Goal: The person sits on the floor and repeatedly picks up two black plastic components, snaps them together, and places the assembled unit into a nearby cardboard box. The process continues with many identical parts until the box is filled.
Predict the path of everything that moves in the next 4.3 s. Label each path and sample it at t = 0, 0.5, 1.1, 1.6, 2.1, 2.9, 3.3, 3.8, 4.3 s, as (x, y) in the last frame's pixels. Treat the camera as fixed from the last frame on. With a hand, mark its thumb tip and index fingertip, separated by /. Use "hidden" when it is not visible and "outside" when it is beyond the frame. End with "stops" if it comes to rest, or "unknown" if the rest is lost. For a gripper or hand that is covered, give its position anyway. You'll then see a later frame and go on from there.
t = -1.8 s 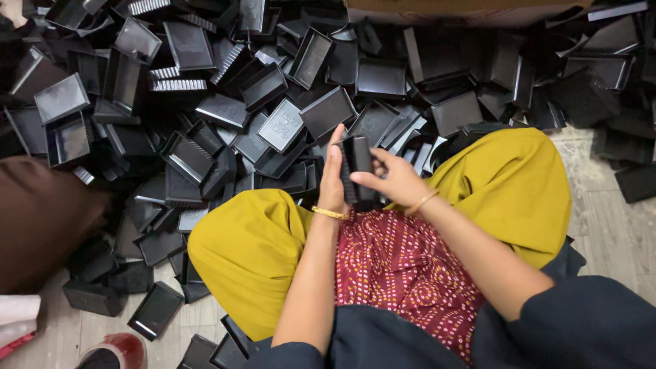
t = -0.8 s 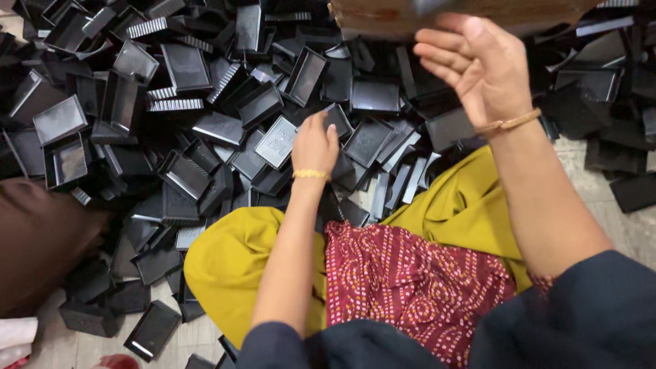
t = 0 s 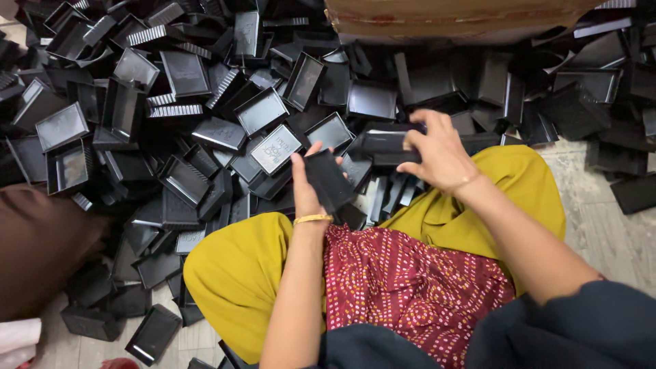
black plastic tray half: (329, 180) (343, 182) (351, 182) (367, 200) hidden hidden hidden hidden hidden
black ribbed plastic case half: (393, 146) (413, 129) (360, 179) (372, 192) hidden hidden hidden hidden hidden
black plastic tray half: (260, 112) (260, 112) (260, 112) (260, 112) (261, 114) (345, 188) (350, 191) (357, 201) hidden
left hand: (292, 155)/(321, 143) (316, 153)/(338, 143) (327, 155)/(348, 141) (348, 156)/(340, 172) (300, 160)/(282, 121) (325, 160)/(351, 154) (332, 163)/(352, 154) (329, 158)/(338, 171) (346, 169)/(337, 166)
right hand: (399, 171)/(410, 150) (423, 157)/(430, 136) (361, 200)/(371, 163) (376, 204)/(394, 207) (415, 107)/(406, 98) (362, 195)/(380, 160) (357, 200)/(372, 178) (366, 220)/(368, 210) (424, 54)/(414, 38)

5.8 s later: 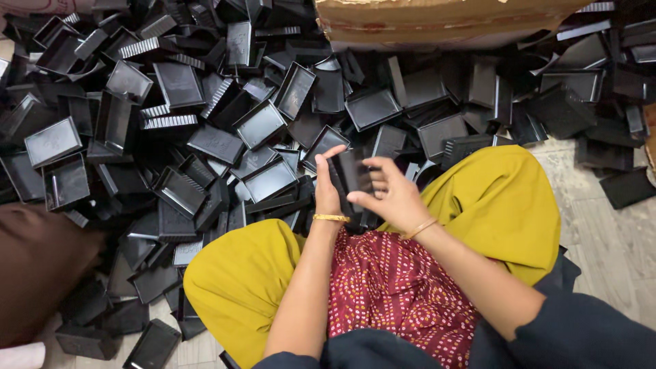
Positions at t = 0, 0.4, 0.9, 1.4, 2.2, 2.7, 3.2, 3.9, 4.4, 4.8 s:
black plastic tray half: (339, 184) (348, 201) (358, 174) hidden hidden hidden hidden hidden hidden hidden
black ribbed plastic case half: (355, 176) (353, 194) (361, 167) hidden hidden hidden hidden hidden hidden hidden
black plastic tray half: hidden hidden hidden (337, 172) (307, 170) (304, 169) (333, 180) (346, 185) (351, 202) (337, 194)
black ribbed plastic case half: hidden hidden hidden hidden hidden hidden (350, 179) (356, 178) (358, 197) (339, 187)
left hand: (319, 158)/(343, 150) (322, 156)/(334, 167) (328, 163)/(338, 160) (323, 170)/(314, 152) (270, 158)/(292, 141) (263, 159)/(286, 139) (305, 153)/(324, 141) (325, 154)/(343, 141) (331, 156)/(348, 164) (293, 160)/(320, 169)
right hand: (354, 198)/(367, 164) (358, 201)/(354, 197) (375, 158)/(385, 144) (391, 150)/(373, 144) (356, 177)/(346, 170) (356, 185)/(338, 173) (352, 184)/(358, 165) (357, 182)/(360, 169) (358, 188)/(352, 196) (351, 214)/(365, 203)

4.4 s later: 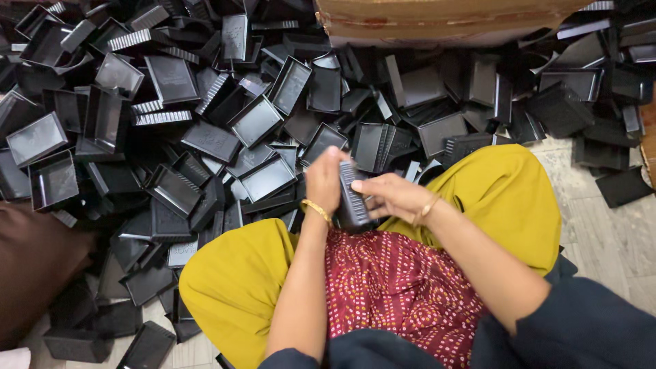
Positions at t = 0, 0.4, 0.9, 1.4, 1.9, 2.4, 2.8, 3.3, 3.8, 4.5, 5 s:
black plastic tray half: (347, 200) (333, 192) hidden hidden hidden hidden hidden hidden hidden hidden hidden
black ribbed plastic case half: (354, 195) (335, 184) hidden hidden hidden hidden hidden hidden hidden hidden hidden
black plastic tray half: (324, 145) (324, 145) (339, 143) (343, 177) (352, 185) (362, 195) (377, 59) hidden hidden hidden hidden
black ribbed plastic case half: hidden hidden hidden (375, 166) (364, 178) (367, 189) (380, 48) hidden hidden hidden hidden
black plastic tray half: hidden hidden hidden hidden hidden hidden hidden (351, 165) (345, 186) (345, 189) (359, 193)
left hand: (327, 153)/(344, 161) (289, 157)/(315, 166) (354, 166)/(345, 159) (315, 153)/(338, 144) (333, 158)/(353, 150) (330, 156)/(335, 170) (319, 157)/(307, 161) (339, 168)/(332, 144) (327, 157)/(341, 148) (322, 154)/(345, 151) (322, 157)/(339, 165)
right hand: (355, 186)/(348, 194) (347, 211)/(362, 200) (391, 124)/(380, 118) (384, 165)/(386, 143) (362, 189)/(375, 157) (370, 203)/(370, 188) (422, 61)/(424, 55) (400, 166)/(391, 156) (361, 177)/(365, 147) (364, 197)/(359, 170) (379, 198)/(371, 184)

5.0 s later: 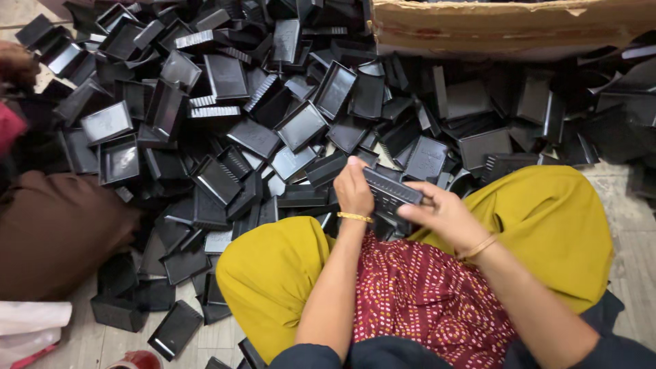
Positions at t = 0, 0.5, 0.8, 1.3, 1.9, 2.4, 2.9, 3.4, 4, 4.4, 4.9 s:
black plastic tray half: (386, 200) (403, 186) hidden hidden hidden hidden hidden hidden hidden hidden hidden
black ribbed plastic case half: (391, 192) (405, 179) hidden hidden hidden hidden hidden hidden hidden hidden hidden
black plastic tray half: (425, 160) (421, 160) (419, 159) (377, 172) (377, 190) (383, 206) (381, 200) hidden hidden hidden hidden
black ribbed plastic case half: hidden hidden hidden (454, 142) (402, 177) (389, 198) (384, 192) hidden hidden hidden hidden
black plastic tray half: hidden hidden hidden hidden hidden hidden hidden (362, 160) (369, 178) (370, 181) (378, 199)
black ribbed plastic case half: hidden hidden hidden hidden hidden hidden hidden hidden (380, 170) (387, 167) (384, 191)
left hand: (353, 160)/(369, 170) (354, 160)/(374, 172) (412, 149)/(402, 139) (365, 164)/(363, 141) (353, 162)/(375, 154) (365, 163)/(373, 172) (344, 164)/(355, 171) (376, 178)/(369, 173) (351, 160)/(363, 146) (352, 156)/(366, 147) (353, 156)/(368, 169)
right hand: (406, 207)/(399, 192) (418, 166)/(424, 159) (454, 133)/(455, 104) (440, 154)/(462, 138) (400, 209)/(412, 192) (403, 209)/(394, 205) (400, 189)/(410, 181) (398, 155)/(415, 135) (402, 181)/(408, 177) (388, 191)/(399, 167) (394, 202)/(387, 193)

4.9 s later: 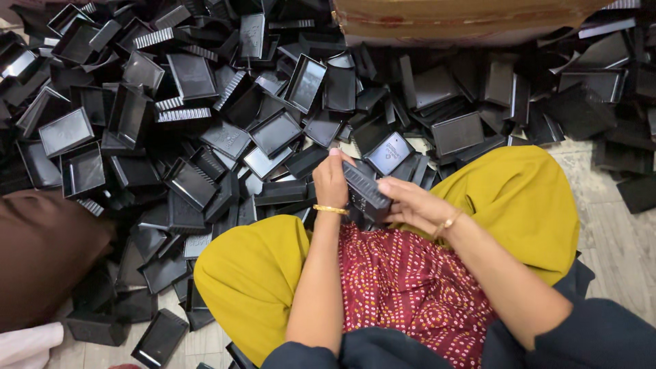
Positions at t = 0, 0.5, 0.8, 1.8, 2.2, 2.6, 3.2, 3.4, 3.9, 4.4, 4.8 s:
black plastic tray half: (361, 193) (363, 159) hidden hidden hidden hidden hidden hidden hidden hidden hidden
black ribbed plastic case half: (366, 184) (365, 152) hidden hidden hidden hidden hidden hidden hidden hidden hidden
black plastic tray half: hidden hidden (302, 163) (343, 178) (348, 171) (348, 173) (348, 172) (354, 170) (365, 187) (396, 25) hidden
black ribbed plastic case half: hidden hidden hidden (357, 172) (358, 167) (356, 169) (356, 169) (362, 166) (370, 180) (399, 19) hidden
left hand: (333, 151)/(350, 164) (321, 149)/(328, 156) (328, 167)/(320, 157) (318, 149)/(342, 141) (328, 146)/(345, 142) (324, 151)/(339, 142) (325, 148)/(347, 142) (327, 148)/(348, 139) (337, 147)/(345, 155) (315, 180)/(300, 162) (334, 172)/(325, 154)
right hand: (377, 194)/(369, 186) (376, 145)/(385, 135) (418, 73)/(409, 74) (355, 188)/(367, 162) (356, 195)/(362, 161) (356, 192)/(361, 159) (353, 189)/(362, 157) (357, 185)/(366, 153) (377, 174)/(367, 175) (423, 41)/(418, 50) (387, 213)/(365, 186)

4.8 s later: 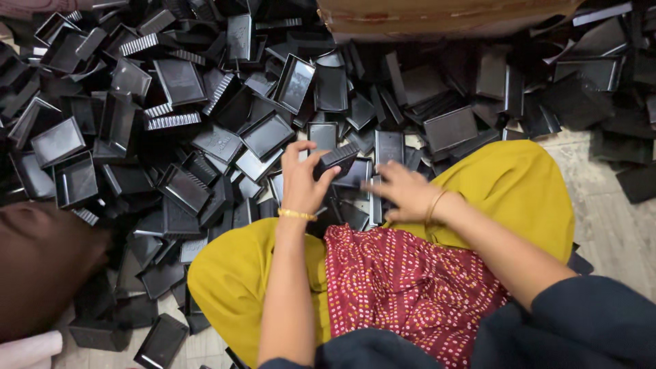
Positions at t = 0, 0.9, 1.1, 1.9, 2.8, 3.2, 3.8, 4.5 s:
black ribbed plastic case half: (336, 158) (355, 180) (359, 178) (367, 188) hidden hidden hidden hidden
black plastic tray half: hidden hidden hidden hidden (315, 163) (328, 168) (332, 176) hidden
black ribbed plastic case half: hidden hidden hidden hidden hidden (354, 153) (339, 169) hidden
left hand: (332, 171)/(323, 152) (333, 154)/(354, 143) (335, 152)/(356, 141) (330, 152)/(344, 165) (298, 153)/(281, 134) (288, 143)/(316, 129) (311, 143)/(334, 136) (353, 151)/(352, 142)
right hand: (387, 209)/(364, 184) (364, 199)/(383, 156) (361, 212)/(389, 159) (369, 201)/(369, 195) (343, 186)/(336, 145) (363, 179)/(375, 166) (355, 187)/(350, 170) (452, 21)/(428, 24)

